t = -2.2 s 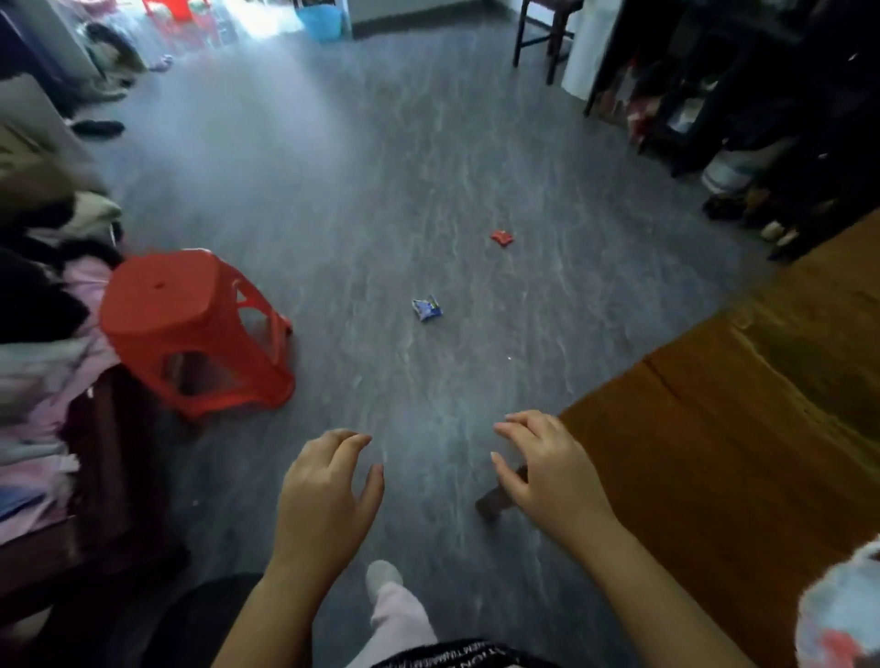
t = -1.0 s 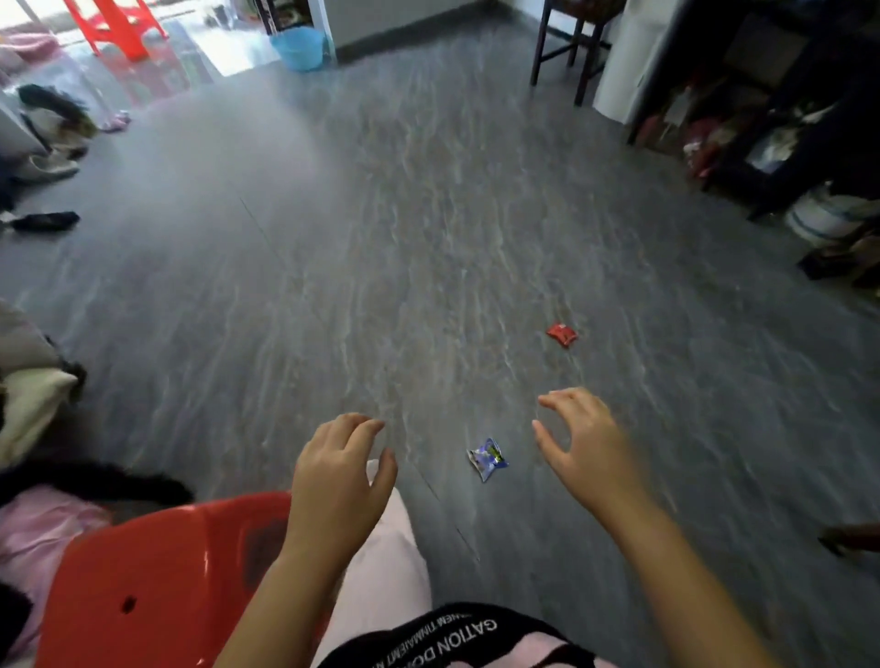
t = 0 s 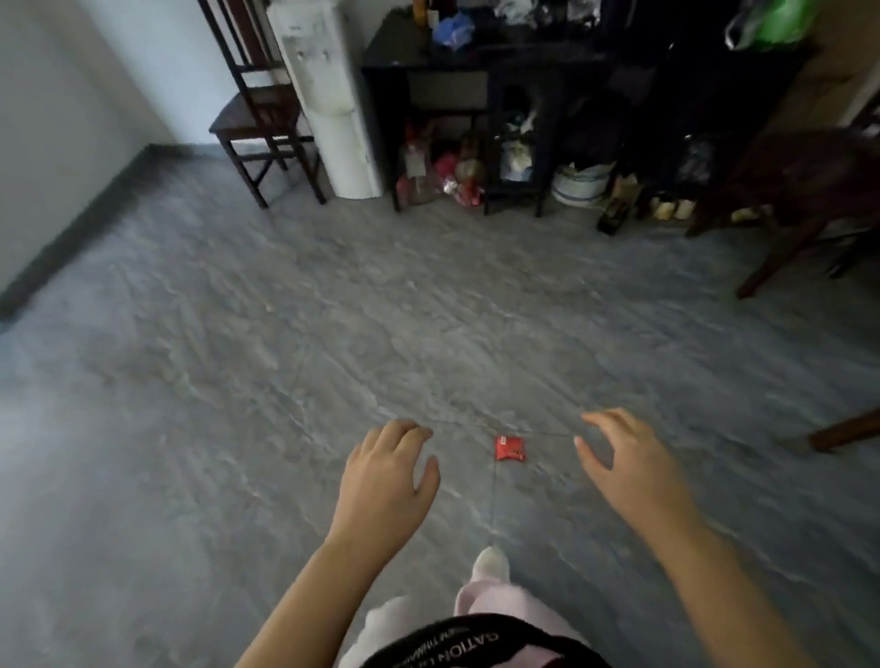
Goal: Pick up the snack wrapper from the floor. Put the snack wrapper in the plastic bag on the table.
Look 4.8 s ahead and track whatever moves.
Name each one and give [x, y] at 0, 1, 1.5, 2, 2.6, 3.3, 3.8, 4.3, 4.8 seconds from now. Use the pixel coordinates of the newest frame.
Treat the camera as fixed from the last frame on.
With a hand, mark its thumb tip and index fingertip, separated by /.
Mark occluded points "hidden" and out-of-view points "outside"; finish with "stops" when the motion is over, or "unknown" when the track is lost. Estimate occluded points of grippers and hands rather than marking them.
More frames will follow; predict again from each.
red snack packet: [510, 448] [510, 448] [510, 448] [512, 448] [524, 472] [561, 578] [562, 579] [560, 556] [587, 557]
blue snack packet: outside outside outside outside outside [573, 664] [571, 665] [552, 642] [583, 663]
left hand: [434, 455]/[427, 443] [507, 430]/[507, 422] [493, 450]/[490, 441] [510, 456]/[509, 430] [522, 481]/[525, 463] [552, 578]/[572, 571] [554, 581]/[573, 573] [551, 561]/[573, 551] [575, 561]/[606, 551]
right hand: [580, 442]/[585, 419] [554, 470]/[560, 472] [524, 466]/[529, 467] [514, 468]/[519, 466] [534, 515]/[541, 511] [553, 663]/[586, 667] [553, 656]/outside [544, 630]/[565, 647] [573, 649]/outside

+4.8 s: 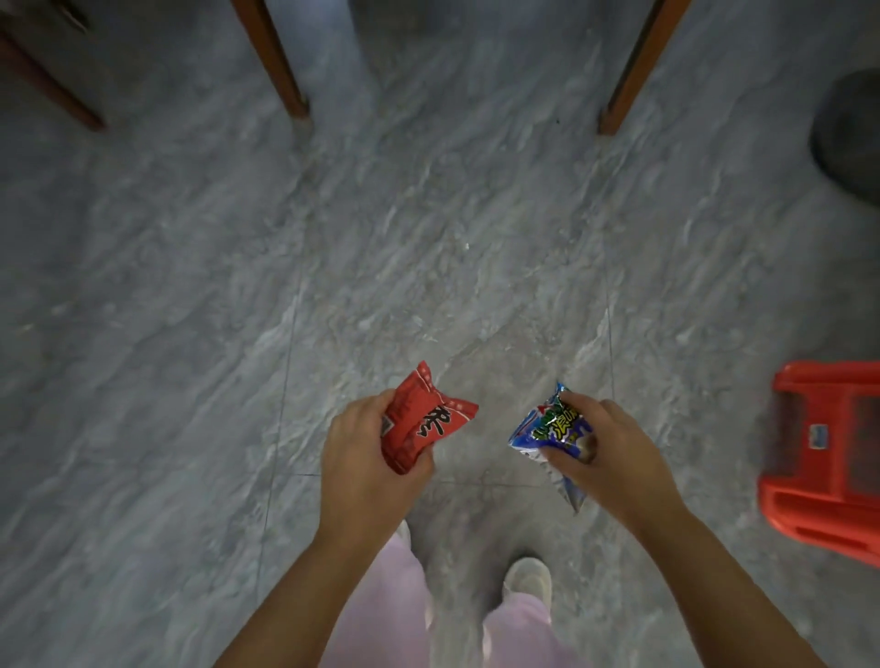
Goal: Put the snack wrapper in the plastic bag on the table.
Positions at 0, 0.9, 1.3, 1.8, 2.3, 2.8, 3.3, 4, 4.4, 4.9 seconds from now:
red snack packet: [421, 419] hidden hidden hidden hidden outside outside outside outside outside
blue snack packet: [554, 430] outside outside outside outside outside outside outside outside outside

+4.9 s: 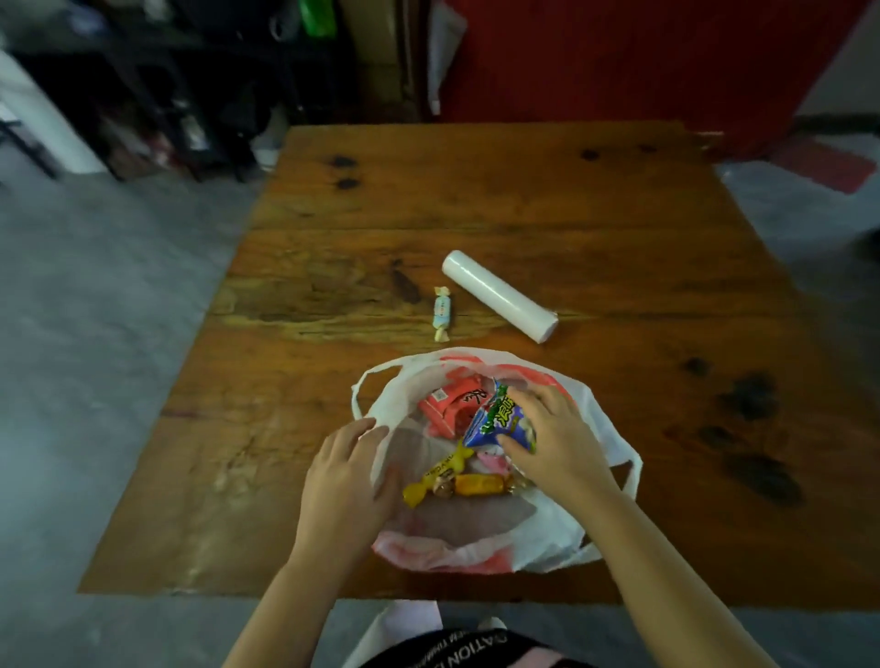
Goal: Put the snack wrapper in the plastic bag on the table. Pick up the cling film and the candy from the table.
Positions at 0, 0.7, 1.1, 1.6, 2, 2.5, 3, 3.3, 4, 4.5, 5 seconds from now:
blue snack packet: [499, 420] [493, 439] stops
light blue wrapped candy: [441, 313] [441, 313] [441, 313] [441, 313] [441, 313] [441, 313] [441, 313] [441, 313] [441, 310] [432, 309] [408, 314]
left hand: [391, 465]/[384, 440] [259, 608]/[243, 574] outside outside outside outside/[3, 265] [123, 191]/[149, 195] [217, 191]/[244, 197] [355, 206]/[374, 201] [415, 235]/[437, 230] [462, 285]/[490, 272]
right hand: [494, 426]/[508, 376] [365, 522]/[367, 484] [69, 618]/[102, 573] outside outside [70, 285]/[95, 271] [156, 237]/[180, 231] [247, 248]/[271, 244] [423, 300]/[452, 301] [420, 294]/[436, 297] [400, 295]/[413, 302]

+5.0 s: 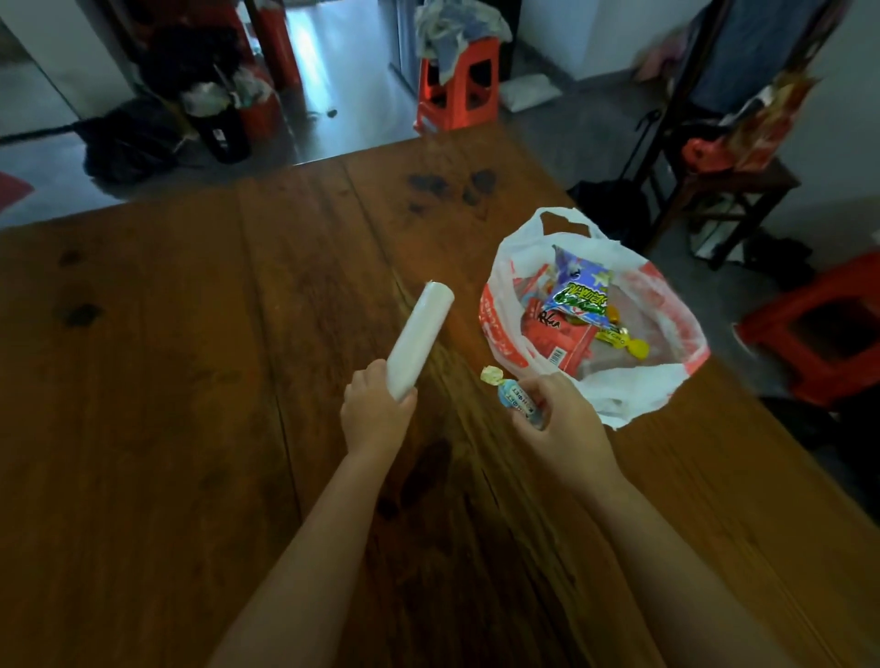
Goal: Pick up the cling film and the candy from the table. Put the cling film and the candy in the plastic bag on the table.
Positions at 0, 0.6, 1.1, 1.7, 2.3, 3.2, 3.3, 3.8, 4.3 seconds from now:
white cling film roll: [418, 340] [417, 477] outside outside outside [817, 271] [768, 268] [631, 283] [617, 283]
light blue wrapped candy: [516, 397] [573, 516] outside outside outside [817, 229] [773, 219] [633, 223] [595, 231]
left hand: [414, 383]/[383, 358] [412, 539]/[370, 491] outside/[630, 666] outside outside [820, 323]/[789, 317] [778, 312]/[737, 312] [650, 316]/[609, 319] [647, 310]/[604, 321]
right hand: [507, 406]/[512, 383] [562, 533]/[567, 499] outside outside outside [834, 235]/[829, 221] [788, 226]/[780, 212] [648, 228]/[628, 215] [610, 234]/[586, 225]

